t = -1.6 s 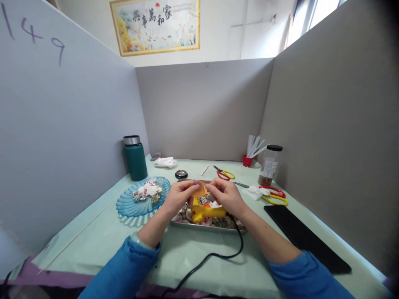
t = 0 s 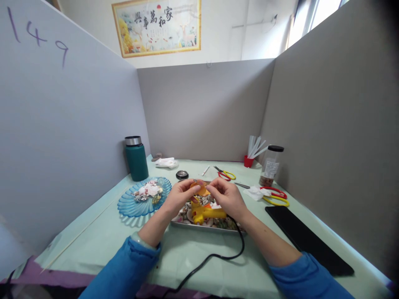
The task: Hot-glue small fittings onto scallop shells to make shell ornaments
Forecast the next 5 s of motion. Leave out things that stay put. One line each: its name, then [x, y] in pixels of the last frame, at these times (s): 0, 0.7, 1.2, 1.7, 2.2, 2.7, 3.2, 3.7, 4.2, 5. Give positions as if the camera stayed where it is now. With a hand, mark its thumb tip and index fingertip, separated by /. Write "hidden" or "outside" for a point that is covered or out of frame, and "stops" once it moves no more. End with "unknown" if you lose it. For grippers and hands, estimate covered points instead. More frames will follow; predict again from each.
right hand: [207, 186]/[210, 192] [206, 189]/[210, 195] [206, 190]/[209, 196] [207, 189]/[205, 186] [205, 191]/[203, 189] [206, 190]/[204, 188] [207, 190]/[205, 188] [207, 193]/[203, 190] stops

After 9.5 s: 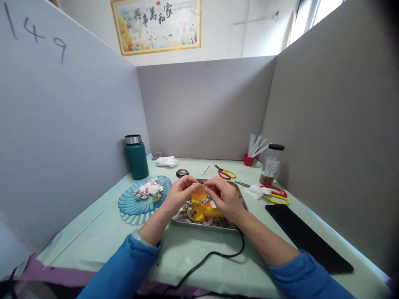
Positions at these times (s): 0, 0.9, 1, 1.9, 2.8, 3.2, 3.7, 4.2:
orange scallop shell: [199, 194] [200, 192] [200, 192] [199, 192] [200, 189] [199, 185] [197, 189] [201, 190]
left hand: [199, 184]/[197, 185] [200, 186]/[199, 182] [200, 185]/[199, 181] [201, 186]/[204, 186] [197, 186]/[206, 182] [202, 193]/[199, 173] [206, 195]/[198, 171] [199, 184]/[198, 186]

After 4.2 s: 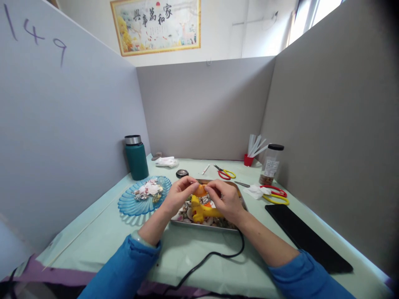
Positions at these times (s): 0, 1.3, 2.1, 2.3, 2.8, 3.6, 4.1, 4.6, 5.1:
left hand: [199, 185]/[198, 186] [204, 190]/[200, 183] [205, 195]/[206, 179] [202, 192]/[205, 176] [198, 189]/[206, 181] [199, 185]/[204, 186] [201, 186]/[203, 186] [200, 185]/[201, 185] [199, 186]/[199, 188]
right hand: [208, 189]/[207, 192] [211, 185]/[209, 187] [208, 190]/[200, 186] [212, 186]/[206, 183] [211, 186]/[207, 185] [208, 189]/[204, 188] [206, 190]/[205, 187] [207, 190]/[205, 188] [207, 191]/[203, 191]

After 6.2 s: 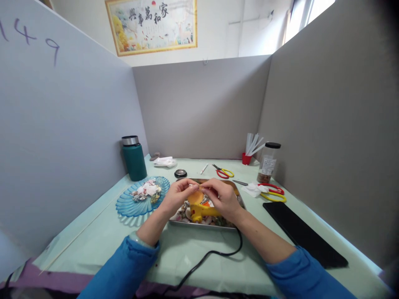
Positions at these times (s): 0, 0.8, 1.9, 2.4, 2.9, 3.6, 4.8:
orange scallop shell: [195, 197] [194, 198] [197, 192] [189, 189] [138, 190] [137, 199] [137, 199]
yellow hot glue gun: [205, 211] [205, 211] [205, 211] [205, 211] [205, 211] [205, 211] [222, 176]
left hand: [199, 186]/[199, 188] [200, 189]/[198, 189] [195, 185]/[202, 183] [189, 188]/[191, 179] [146, 190]/[137, 189] [187, 189]/[187, 187] [199, 202]/[201, 200]
right hand: [205, 190]/[201, 189] [203, 192]/[200, 191] [206, 186]/[204, 185] [207, 185]/[205, 182] [208, 185]/[205, 183] [214, 176]/[214, 181] [226, 179]/[230, 187]

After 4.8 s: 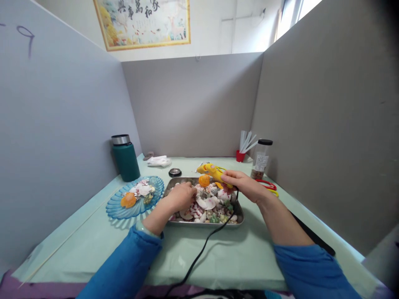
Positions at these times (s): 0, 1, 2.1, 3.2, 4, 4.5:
yellow hot glue gun: [216, 174] hidden [206, 200] stops
left hand: [193, 200]/[196, 198] [181, 179]/[182, 182] [202, 188]/[202, 189] [176, 202]/[179, 203] [183, 195]/[185, 197] [184, 195]/[186, 191]

